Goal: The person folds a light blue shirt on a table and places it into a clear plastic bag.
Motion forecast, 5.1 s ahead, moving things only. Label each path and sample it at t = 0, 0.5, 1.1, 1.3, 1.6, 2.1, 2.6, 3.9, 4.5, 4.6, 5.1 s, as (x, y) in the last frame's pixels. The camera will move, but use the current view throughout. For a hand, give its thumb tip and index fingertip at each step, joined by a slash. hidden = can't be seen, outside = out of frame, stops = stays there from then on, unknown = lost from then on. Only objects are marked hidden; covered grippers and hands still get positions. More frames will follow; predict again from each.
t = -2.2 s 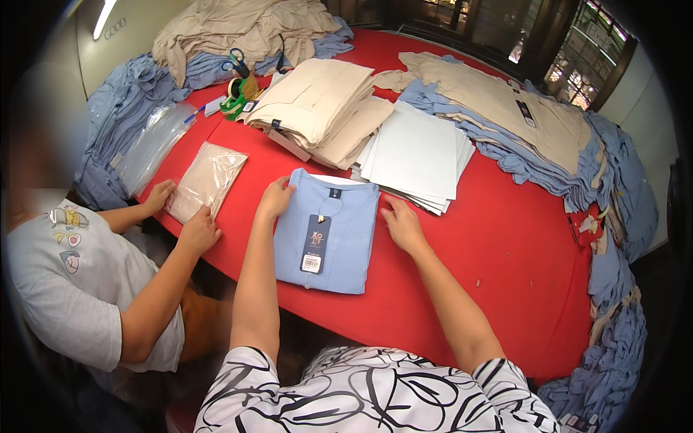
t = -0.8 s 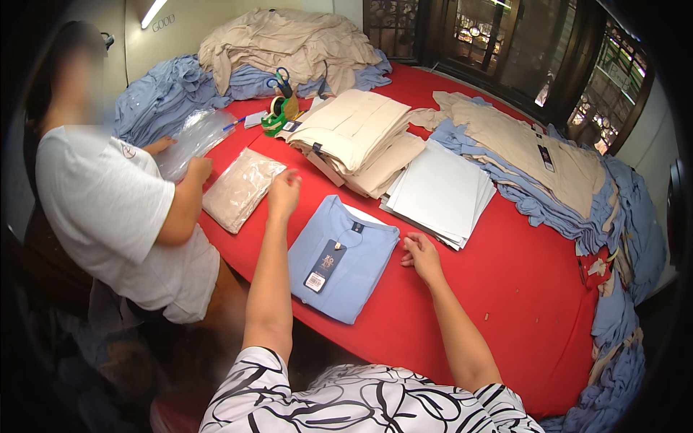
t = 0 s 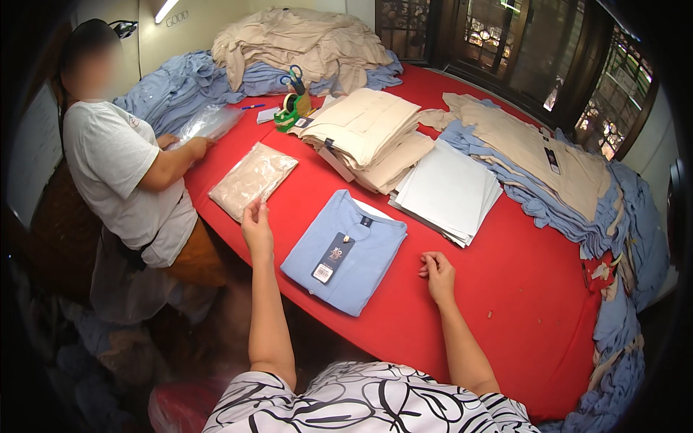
stack of clear plastic bags: (206, 126) (206, 126) (206, 126) (206, 126) (206, 126) (535, 233) (527, 301) (537, 296) (528, 295) stops
left hand: (263, 205)/(263, 199) (308, 238)/(300, 234) (288, 202)/(280, 194) (287, 207)/(282, 198) (306, 225)/(288, 210) (500, 295)/(500, 265) (469, 316)/(478, 307) (530, 262)/(529, 233) (494, 302)/(488, 265) (493, 305)/(495, 266) (530, 318)/(530, 293)
right hand: (428, 256)/(423, 256) (417, 256)/(416, 251) (404, 259)/(402, 253) (412, 254)/(407, 250) (392, 242)/(381, 225) (533, 301)/(518, 270) (531, 330)/(532, 321) (552, 258)/(554, 243) (572, 241)/(578, 229) (582, 263)/(584, 259) (569, 307)/(570, 306)

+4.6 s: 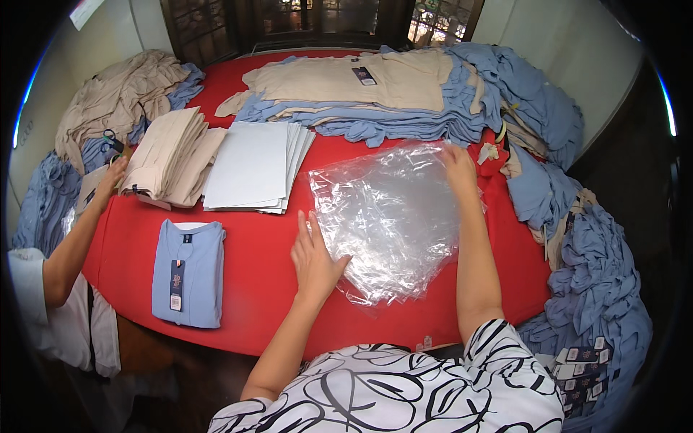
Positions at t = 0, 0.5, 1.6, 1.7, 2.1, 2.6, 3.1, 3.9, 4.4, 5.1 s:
single clear plastic bag: hidden (396, 203) (241, 327) (238, 329) (243, 322) (221, 337) (183, 348) (179, 335) (181, 329) (197, 324)
left hand: (345, 253)/(316, 215) (407, 242)/(394, 217) (204, 366)/(196, 356) (208, 369)/(194, 359) (217, 332)/(189, 300) (186, 332)/(181, 327) (146, 345)/(152, 347) (141, 321)/(143, 321) (156, 306)/(158, 307) (166, 312)/(165, 304)
right hand: (440, 156)/(444, 150) (455, 207)/(457, 205) (345, 230)/(347, 216) (306, 267)/(306, 251) (291, 317)/(276, 320) (267, 326)/(264, 319) (220, 325)/(213, 327) (206, 331)/(208, 319) (203, 338)/(207, 334) (230, 310)/(230, 310)

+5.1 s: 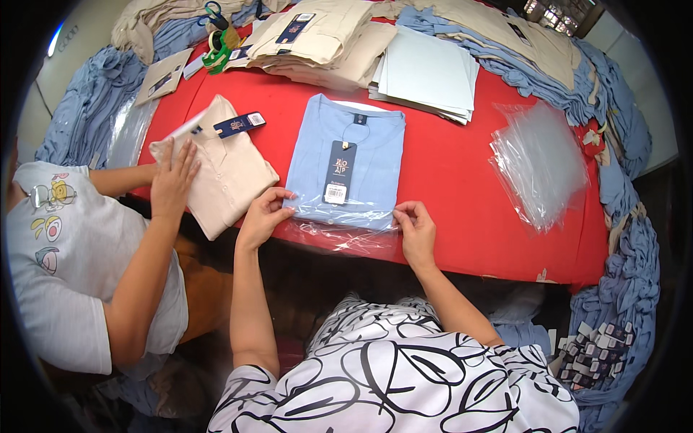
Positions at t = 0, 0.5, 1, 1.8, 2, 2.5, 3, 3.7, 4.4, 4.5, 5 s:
folded light blue shirt: (348, 162) (348, 162) (348, 162) (348, 162) (348, 162) (345, 162) (347, 160) (383, 189) stops
single clear plastic bag: (342, 226) (342, 227) (342, 225) (346, 223) (347, 220) (340, 212) (343, 213) (389, 229) (392, 232) (391, 230) (388, 217)
left hand: (293, 209)/(293, 198) (288, 206)/(288, 200) (294, 198)/(296, 193) (301, 198)/(301, 190) (297, 199)/(298, 192) (297, 180)/(294, 176) (300, 175)/(299, 168) (343, 192)/(342, 186) (350, 196)/(348, 189) (348, 198)/(347, 191) (335, 165)/(332, 163)
right hand: (395, 212)/(395, 211) (395, 207)/(396, 203) (402, 209)/(399, 209) (406, 209)/(407, 204) (402, 186)/(402, 183) (397, 182)/(395, 178) (398, 175)/(398, 169) (420, 180)/(416, 168) (426, 193)/(429, 179) (432, 198)/(435, 186) (412, 159)/(418, 154)

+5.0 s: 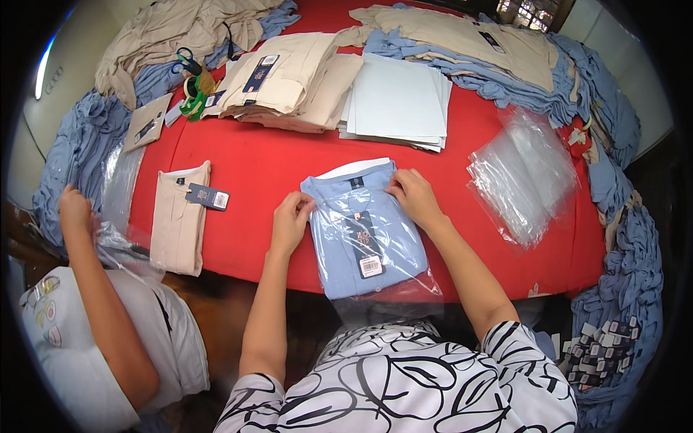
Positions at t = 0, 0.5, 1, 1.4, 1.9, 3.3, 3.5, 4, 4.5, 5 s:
folded light blue shirt: (365, 229) (357, 233) (339, 238) (341, 244) (384, 173) (350, 194) (353, 198) stops
single clear plastic bag: (370, 254) (356, 235) (341, 238) (355, 244) (392, 187) (363, 212) (364, 214) (363, 217) stops
left hand: (315, 208)/(312, 206) (330, 148)/(326, 152) (417, 206)/(400, 203) (456, 252)/(451, 232) (407, 257)/(396, 229) (361, 274)/(375, 253) (365, 279)/(383, 260) (370, 278)/(387, 260) (394, 267)/(403, 247) (409, 242)/(420, 231)
right hand: (390, 194)/(396, 188) (405, 170)/(409, 171) (429, 224)/(418, 223) (393, 243)/(390, 226) (424, 239)/(416, 224) (388, 276)/(386, 269) (386, 294)/(384, 288) (399, 310)/(397, 305) (427, 272)/(419, 258) (437, 300)/(432, 297)

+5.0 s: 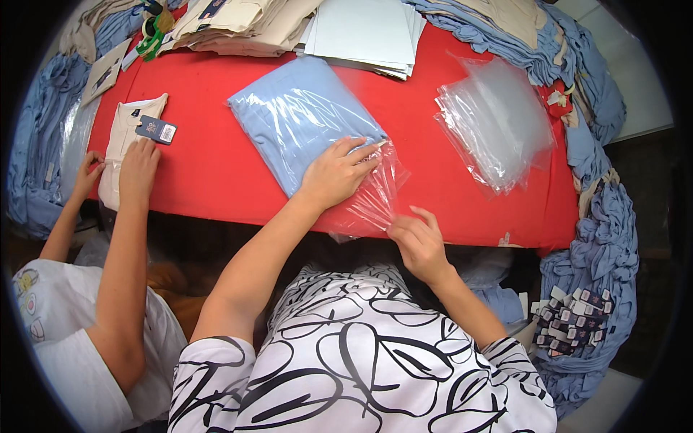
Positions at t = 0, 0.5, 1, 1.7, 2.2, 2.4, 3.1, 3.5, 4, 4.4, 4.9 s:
folded light blue shirt: (307, 124) (308, 125) (310, 124) (311, 128) (308, 129) (309, 129) (314, 138) (313, 137) (313, 140) (311, 137) (318, 138)
left hand: (367, 172)/(379, 160) (364, 177)/(377, 164) (367, 175)/(380, 161) (370, 189)/(376, 175) (317, 243)/(326, 211) (318, 247)/(326, 215) (317, 237)/(318, 225) (298, 216)/(301, 222) (272, 173)/(272, 181) (274, 122)/(262, 112) (321, 106)/(327, 94)
right hand: (397, 237)/(392, 233) (427, 198)/(418, 191) (418, 186)/(410, 175) (272, 134)/(265, 96) (274, 135)/(267, 97) (268, 144)/(259, 106) (418, 201)/(411, 169) (393, 162)/(391, 160) (363, 126)/(369, 127) (329, 133)/(349, 90) (280, 178)/(291, 126)

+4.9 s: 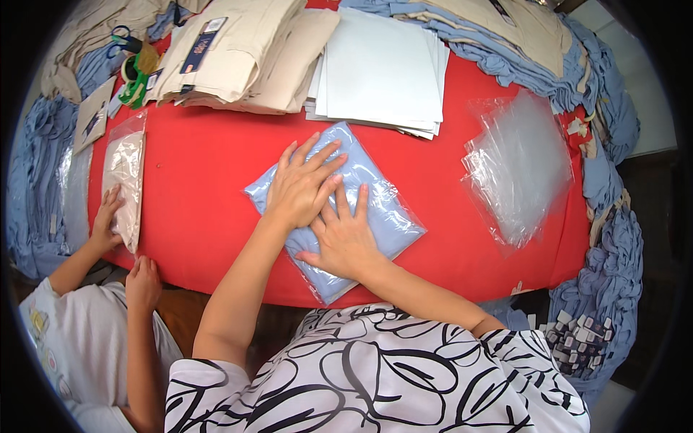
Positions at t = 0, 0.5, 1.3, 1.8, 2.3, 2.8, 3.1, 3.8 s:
folded light blue shirt: (336, 211) (332, 218) (317, 224) (346, 247) (405, 253) (376, 252) (370, 222) (433, 53)
single clear plastic bag: (336, 211) (332, 218) (317, 224) (346, 247) (405, 253) (376, 252) (370, 222) (433, 53)
left hand: (337, 177)/(341, 157) (288, 213)/(289, 196) (342, 305)/(330, 277) (330, 303)/(349, 283) (343, 255)/(342, 236) (338, 271)/(318, 251) (317, 238)/(303, 213) (287, 134)/(276, 123)
right hand: (300, 256)/(306, 199) (340, 238)/(339, 200) (357, 193)/(372, 170) (385, 201)/(393, 209) (487, 199)/(427, 202) (424, 251)/(415, 232) (433, 231)/(431, 195) (508, 106)/(503, 65)

